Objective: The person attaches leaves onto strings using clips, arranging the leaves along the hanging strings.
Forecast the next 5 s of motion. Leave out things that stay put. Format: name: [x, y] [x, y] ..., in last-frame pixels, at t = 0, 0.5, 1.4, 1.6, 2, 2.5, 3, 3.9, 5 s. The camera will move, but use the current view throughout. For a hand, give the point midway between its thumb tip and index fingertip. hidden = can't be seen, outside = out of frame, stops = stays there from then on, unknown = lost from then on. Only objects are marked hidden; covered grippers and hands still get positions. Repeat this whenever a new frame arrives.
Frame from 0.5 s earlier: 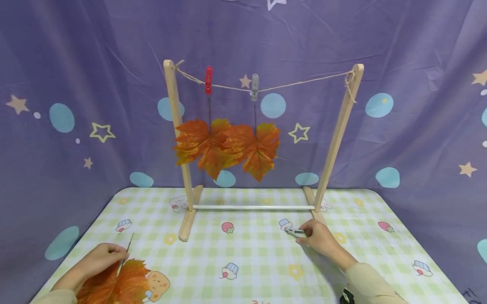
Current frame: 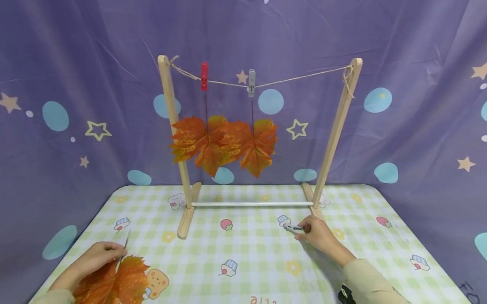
orange maple leaf: hidden [114, 281] [159, 263] [168, 257] [190, 246] [222, 232] [257, 215] [300, 185] [302, 144]

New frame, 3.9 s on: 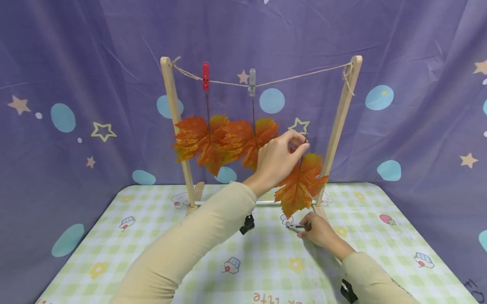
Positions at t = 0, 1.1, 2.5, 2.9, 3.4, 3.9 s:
orange maple leaf: [301, 182] [302, 142] [300, 140] [300, 140] [299, 140] hidden
gray clothespin: [296, 227] [300, 228] [321, 122] [325, 94] [321, 75] hidden
left hand: [302, 143] [302, 106] [298, 104] stops
right hand: [293, 231] [297, 228] [321, 119] [325, 89] [321, 66] unknown

